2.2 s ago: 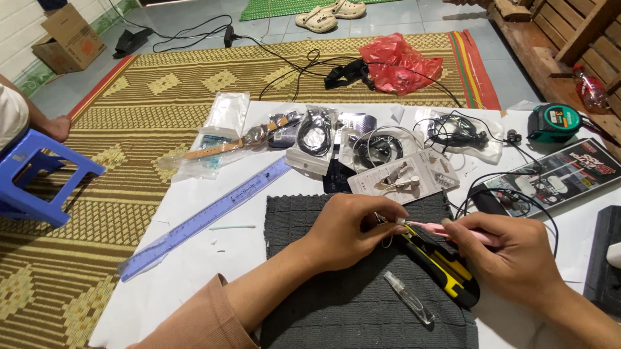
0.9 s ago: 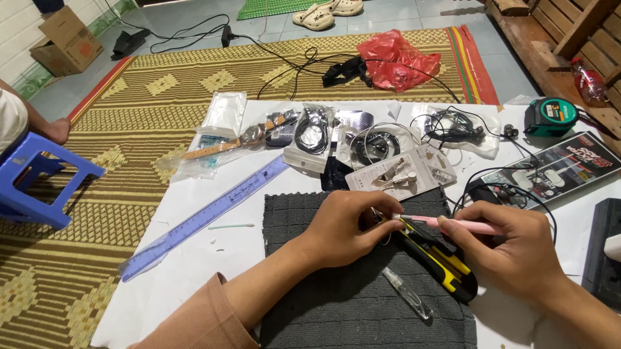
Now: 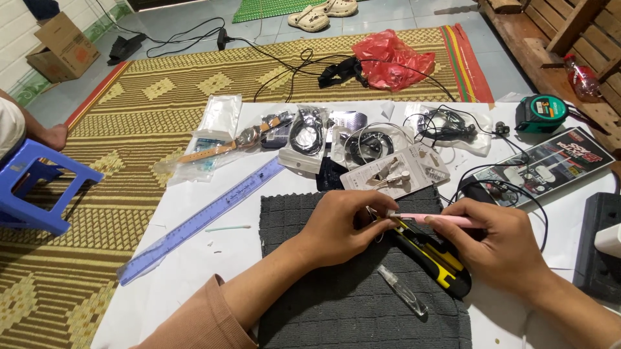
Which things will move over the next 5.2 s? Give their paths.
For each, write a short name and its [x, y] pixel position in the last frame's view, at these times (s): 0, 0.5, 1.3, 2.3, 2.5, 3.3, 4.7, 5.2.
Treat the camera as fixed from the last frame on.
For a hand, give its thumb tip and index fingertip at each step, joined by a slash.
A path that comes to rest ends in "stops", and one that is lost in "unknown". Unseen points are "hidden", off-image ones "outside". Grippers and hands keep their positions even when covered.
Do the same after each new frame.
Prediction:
pink pen-style craft knife: [439, 219] [439, 216] [443, 218] [445, 222] [444, 221] [446, 226] [459, 223] [457, 224]
white wired earbud: [390, 213] [390, 214] [390, 214] [390, 214] [390, 214] [394, 217] [405, 216] [401, 215]
left hand: [393, 226]/[397, 214] [393, 227]/[398, 213] [390, 226]/[401, 203] [398, 228]/[390, 224] [399, 227]/[390, 222] [398, 227]/[406, 217] [394, 226]/[412, 211] [396, 224]/[400, 210]
right hand: [436, 226]/[437, 223] [440, 223]/[437, 222] [443, 224]/[441, 221] [442, 227]/[443, 229] [442, 226]/[444, 230] [441, 226]/[440, 233] [454, 218]/[455, 231] [452, 222]/[455, 232]

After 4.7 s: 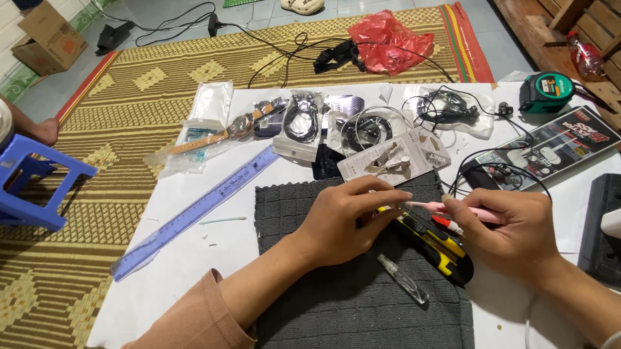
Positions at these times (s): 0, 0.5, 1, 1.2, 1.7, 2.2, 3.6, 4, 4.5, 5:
pink pen-style craft knife: [456, 210] [453, 211] [454, 211] [453, 209] [447, 207] [441, 205] [443, 216] [442, 225] [445, 223] [448, 223]
left hand: [389, 214]/[407, 199] [391, 213]/[395, 199] [398, 216]/[396, 203] [399, 216]/[397, 203] [396, 216]/[391, 209] [396, 208]/[394, 203] [389, 216]/[396, 207] [389, 218]/[394, 209] stops
right hand: [451, 205]/[452, 218] [448, 210]/[452, 219] [449, 209]/[453, 223] [446, 211]/[452, 218] [441, 212]/[449, 212] [433, 211]/[440, 210] [449, 219]/[439, 222] [445, 227]/[430, 226] [445, 229]/[433, 230] [447, 233]/[437, 227]

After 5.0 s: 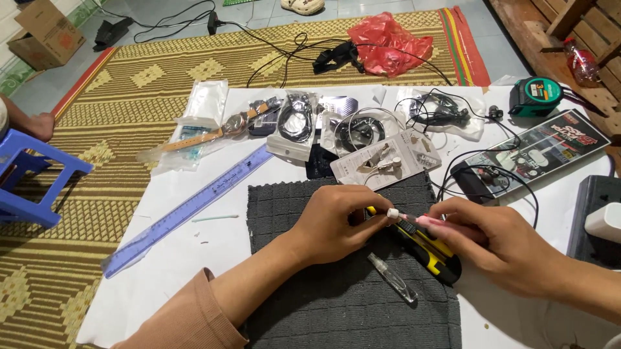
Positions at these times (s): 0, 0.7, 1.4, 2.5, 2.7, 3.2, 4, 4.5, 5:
pink pen-style craft knife: [442, 226] [448, 225] [440, 239] [444, 232] [444, 230] [443, 230] [447, 233] stops
right hand: [441, 235]/[431, 229] [443, 235]/[428, 232] [436, 247]/[432, 265] [438, 244]/[420, 234] [442, 239]/[421, 235] [447, 235]/[431, 240] [448, 242]/[437, 234] [447, 249]/[440, 232] [447, 247]/[439, 230]

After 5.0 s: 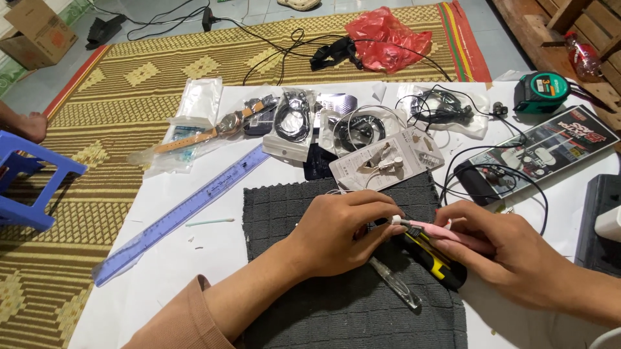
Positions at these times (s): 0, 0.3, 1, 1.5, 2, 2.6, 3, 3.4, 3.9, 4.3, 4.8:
pink pen-style craft knife: [446, 234] [446, 230] [441, 239] [440, 234] [441, 235] [434, 235] [434, 228] [432, 230] [434, 232] stops
left hand: [396, 228]/[396, 218] [394, 229]/[396, 219] [381, 227]/[397, 216] [378, 227]/[396, 219] [386, 229]/[396, 223] [391, 230]/[397, 226] [393, 230]/[398, 224] [393, 230]/[396, 228] stops
right hand: [446, 248]/[438, 231] [448, 240]/[432, 230] [443, 248]/[426, 235] [442, 245]/[425, 231] [446, 240]/[423, 235] [440, 242]/[421, 243] [438, 234]/[420, 241] [436, 237]/[414, 237] stops

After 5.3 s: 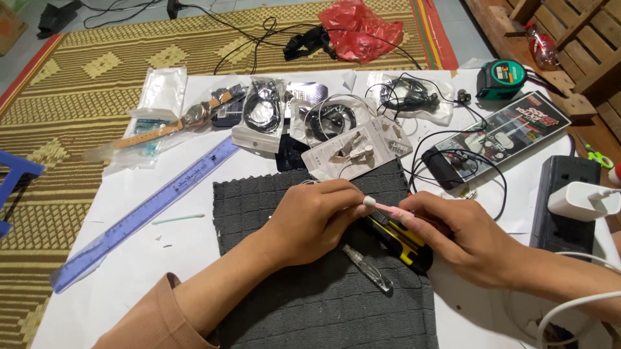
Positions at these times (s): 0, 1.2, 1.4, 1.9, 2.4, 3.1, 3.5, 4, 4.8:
white wired earbud: [369, 202] [368, 201] [369, 202] [363, 193] [356, 186] [368, 200] [368, 197] [373, 204] [366, 197]
left hand: [363, 211]/[362, 210] [366, 209]/[365, 203] [365, 210]/[369, 201] [360, 196]/[353, 191] [353, 190]/[339, 189] [366, 208]/[362, 197] [365, 204]/[365, 197] [366, 210]/[374, 196] [362, 200]/[360, 193]
right hand: [409, 223]/[398, 225] [409, 236]/[401, 231] [410, 232]/[401, 230] [411, 221]/[404, 227] [412, 222]/[407, 228] [415, 220]/[405, 229] [415, 222]/[405, 229] [414, 228]/[406, 227] [417, 217]/[403, 221]

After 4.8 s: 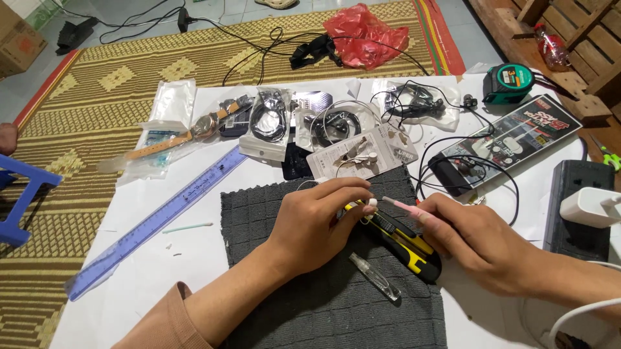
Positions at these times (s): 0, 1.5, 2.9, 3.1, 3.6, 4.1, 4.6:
pink pen-style craft knife: [421, 213] [417, 226] [424, 232] [423, 233] [426, 235] [422, 238] [417, 232]
white wired earbud: [373, 203] [374, 214] [378, 219] [380, 218] [379, 214] [379, 220] [374, 220]
left hand: [369, 206]/[367, 199] [371, 221]/[378, 183] [379, 222]/[384, 190] [379, 223]/[383, 192] [380, 221]/[379, 185] [379, 226]/[381, 183] [372, 227]/[375, 181]
right hand: [426, 222]/[412, 227] [421, 232]/[408, 236] [427, 242]/[433, 246] [425, 242]/[431, 242] [429, 245]/[431, 242] [426, 247]/[419, 236] [422, 245]/[416, 233]

